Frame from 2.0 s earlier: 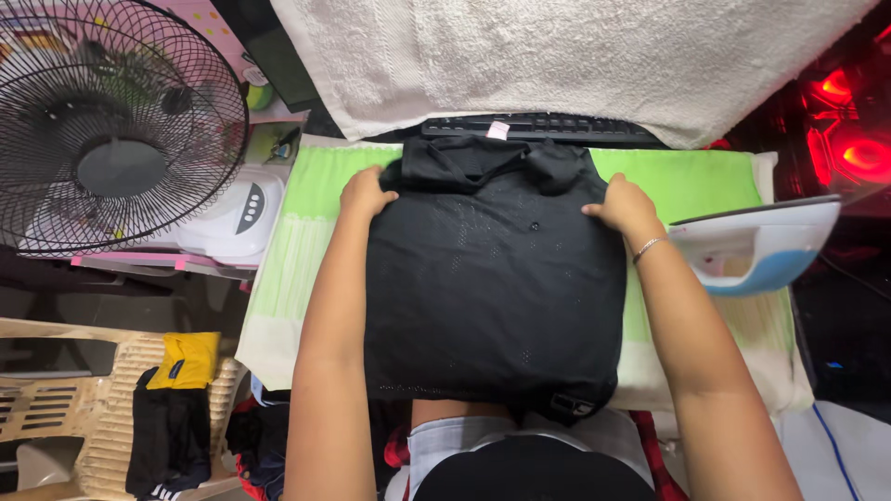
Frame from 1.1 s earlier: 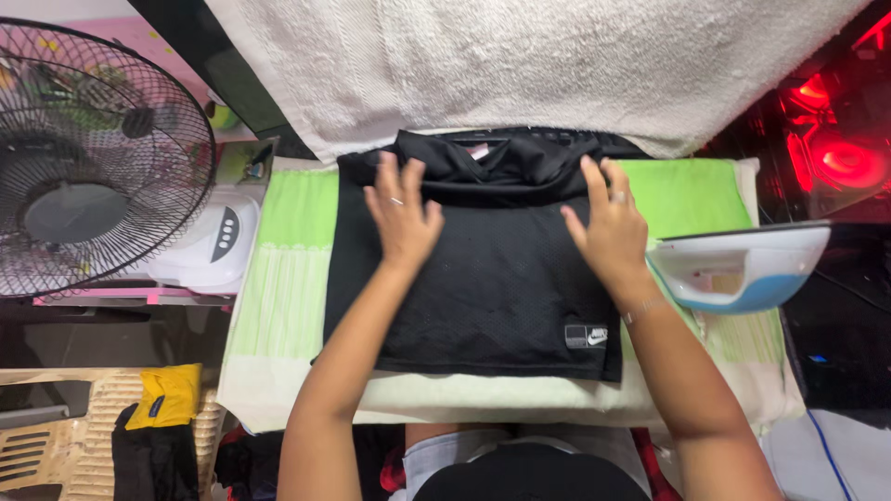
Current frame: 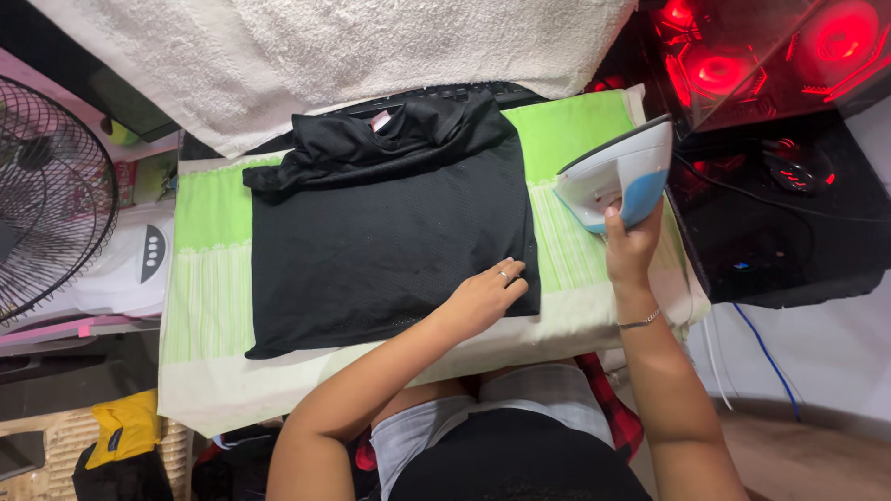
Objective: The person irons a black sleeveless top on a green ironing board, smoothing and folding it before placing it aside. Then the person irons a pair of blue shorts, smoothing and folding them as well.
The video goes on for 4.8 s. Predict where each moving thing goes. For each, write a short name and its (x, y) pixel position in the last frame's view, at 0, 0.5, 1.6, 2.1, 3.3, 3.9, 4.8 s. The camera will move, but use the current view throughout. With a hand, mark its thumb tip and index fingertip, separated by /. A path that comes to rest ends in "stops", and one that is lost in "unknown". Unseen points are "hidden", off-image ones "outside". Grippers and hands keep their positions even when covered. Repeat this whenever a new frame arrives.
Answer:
white and blue iron: (620, 178) (620, 177) (464, 232) (479, 256) (406, 304) (421, 227) (343, 254)
left hand: (502, 297)/(520, 282) (496, 299)/(501, 279) (523, 335)/(545, 315) (302, 283)/(256, 272) (268, 328)/(266, 311) (359, 334)/(329, 298) (298, 362)/(259, 350)
right hand: (608, 211)/(636, 183) (608, 212)/(632, 188) (448, 249)/(452, 213) (469, 280)/(474, 245) (392, 330)/(403, 288) (391, 237)/(415, 207) (311, 266)/(333, 233)

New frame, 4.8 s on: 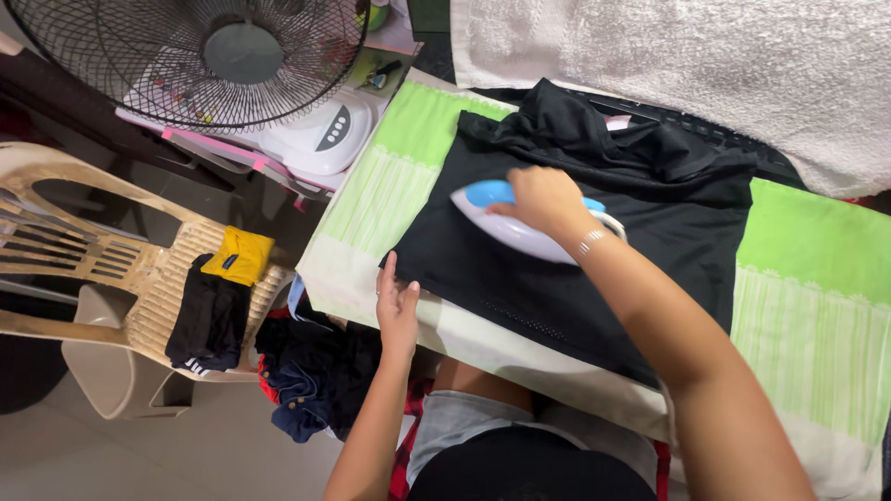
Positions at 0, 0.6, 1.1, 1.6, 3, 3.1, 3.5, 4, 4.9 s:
white and blue iron: (526, 223) (478, 278) (606, 286) (677, 356) outside outside outside outside outside
left hand: (418, 287)/(393, 255) (419, 259)/(397, 217) (458, 236)/(453, 205) (460, 235)/(455, 203) (606, 310)/(627, 267) (617, 306)/(644, 266) (644, 289)/(676, 257) (708, 193)/(726, 188) (507, 138)/(512, 134)
right hand: (487, 215)/(522, 196) (438, 294)/(465, 268) (562, 285)/(590, 255) (633, 366)/(660, 336) outside outside outside (688, 365)/(733, 355) (751, 197)/(749, 187)

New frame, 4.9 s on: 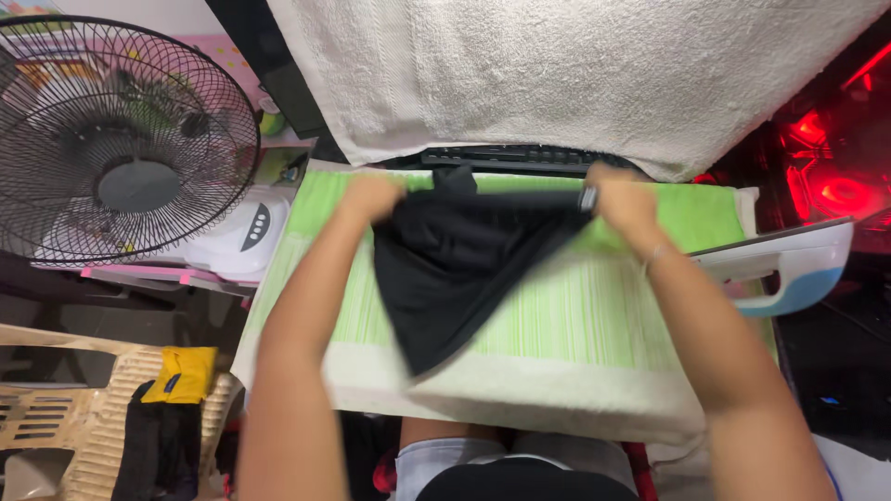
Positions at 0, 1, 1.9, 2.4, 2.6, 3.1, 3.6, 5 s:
black sleeveless top: (466, 257) (499, 296) (464, 310) (474, 323) (478, 319) (486, 311) (486, 300) (465, 311)
left hand: (396, 200)/(399, 196) (406, 426)/(428, 391) (274, 274)/(259, 257) (397, 244)/(395, 228) (400, 233)/(397, 219) (399, 187)/(400, 186) (415, 243)/(402, 205) (391, 211)/(389, 205)
right hand: (595, 191)/(591, 184) (663, 395)/(639, 379) (585, 193)/(577, 184) (567, 196)/(560, 187) (586, 201)/(588, 195) (606, 199)/(614, 191) (529, 262)/(547, 213) (610, 278)/(625, 257)

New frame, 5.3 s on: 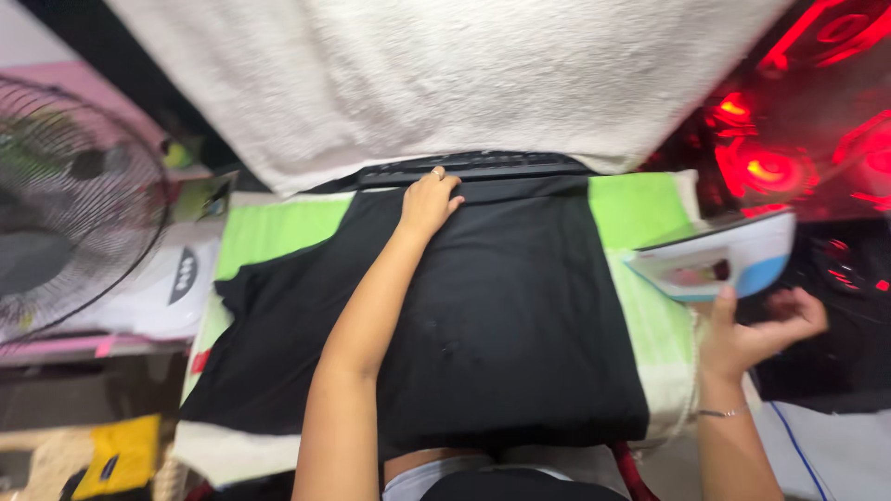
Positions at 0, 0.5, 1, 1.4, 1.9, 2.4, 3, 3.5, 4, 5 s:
black sleeveless top: (439, 317) (430, 322) (441, 314) (437, 329) (427, 340) (440, 330) (436, 326) (436, 333) (417, 330) (418, 325)
white and blue iron: (716, 259) (628, 294) (579, 228) (551, 286) (467, 230) (420, 296) (340, 300) (307, 303) (431, 241) (504, 268)
left hand: (461, 201)/(457, 183) (473, 182)/(468, 178) (476, 197)/(475, 183) (407, 231)/(406, 222) (342, 248)/(328, 229) (283, 290)/(267, 289) (257, 304)/(237, 291) (210, 268)/(201, 250) (294, 283)/(265, 254) (435, 199)/(431, 187)
right hand: (728, 291)/(791, 297) (627, 310)/(644, 288) (560, 215)/(583, 201) (544, 290)/(551, 261) (452, 224)/(472, 201) (442, 307)/(434, 276) (345, 301)/(355, 270) (299, 308)/(316, 280) (424, 231)/(441, 210) (490, 276)/(494, 244)

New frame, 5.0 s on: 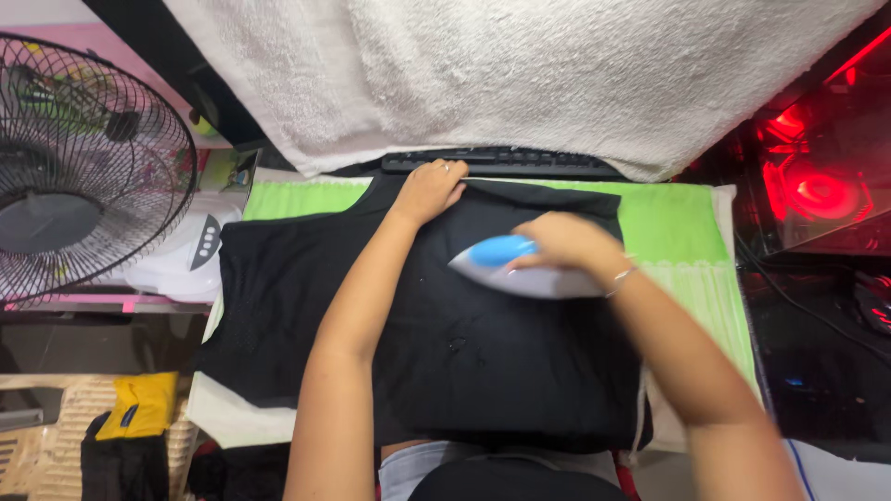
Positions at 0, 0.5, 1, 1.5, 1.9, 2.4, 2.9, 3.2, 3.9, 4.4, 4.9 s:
white and blue iron: (526, 267) (580, 249) (700, 279) (764, 325) (765, 346) (692, 317) (624, 298) (629, 300) (599, 285) stops
left hand: (463, 189)/(460, 176) (489, 189)/(489, 172) (535, 190)/(533, 183) (542, 290)/(562, 262) (584, 281)/(584, 268) (584, 319)/(606, 304) (378, 292)/(389, 271) (346, 300)/(356, 288) (339, 258)/(303, 250) (329, 231)/(321, 222) (313, 233)/(294, 223)
right hand: (510, 273)/(518, 241) (564, 231)/(583, 220) (689, 252)/(712, 260) (755, 300)/(781, 307) (761, 320)/(785, 330) (684, 299)/(711, 299) (604, 279)/(632, 280) (609, 280)/(639, 283) (581, 271)/(610, 272) stops

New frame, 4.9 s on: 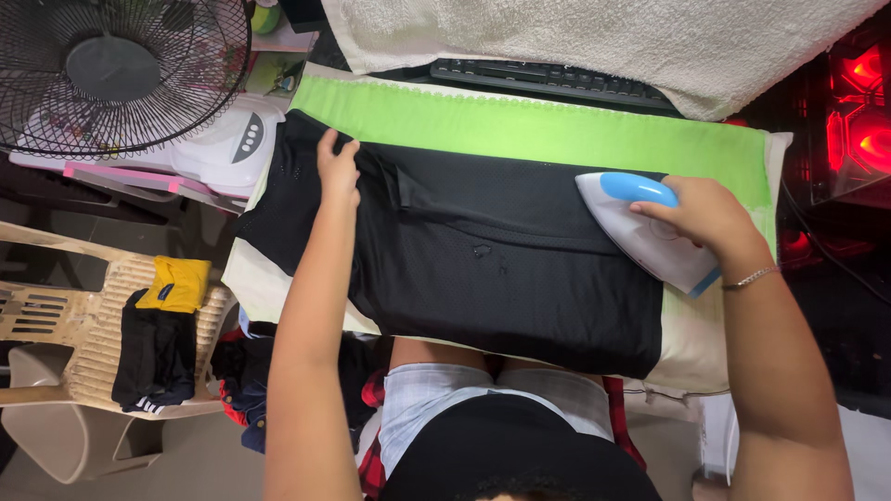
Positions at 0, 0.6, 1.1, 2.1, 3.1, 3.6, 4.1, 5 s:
black sleeveless top: (454, 248) (468, 252) (462, 247) (472, 260) (463, 260) stops
white and blue iron: (647, 230) (739, 243) (770, 258) (569, 231) (423, 213) (552, 232) (646, 232) (425, 181)
left hand: (355, 143)/(335, 131) (407, 233)/(426, 212) (641, 283)/(667, 249) (368, 189)/(360, 162) (255, 191)/(246, 172) (428, 208)/(421, 179) (469, 235)/(458, 190) (312, 195)/(290, 176)
right hand: (632, 210)/(662, 217) (730, 219)/(758, 227) (767, 233)/(795, 242) (551, 225)/(577, 209) (399, 211)/(422, 191) (535, 221)/(565, 205) (638, 202)/(676, 205) (403, 181)/(421, 155)

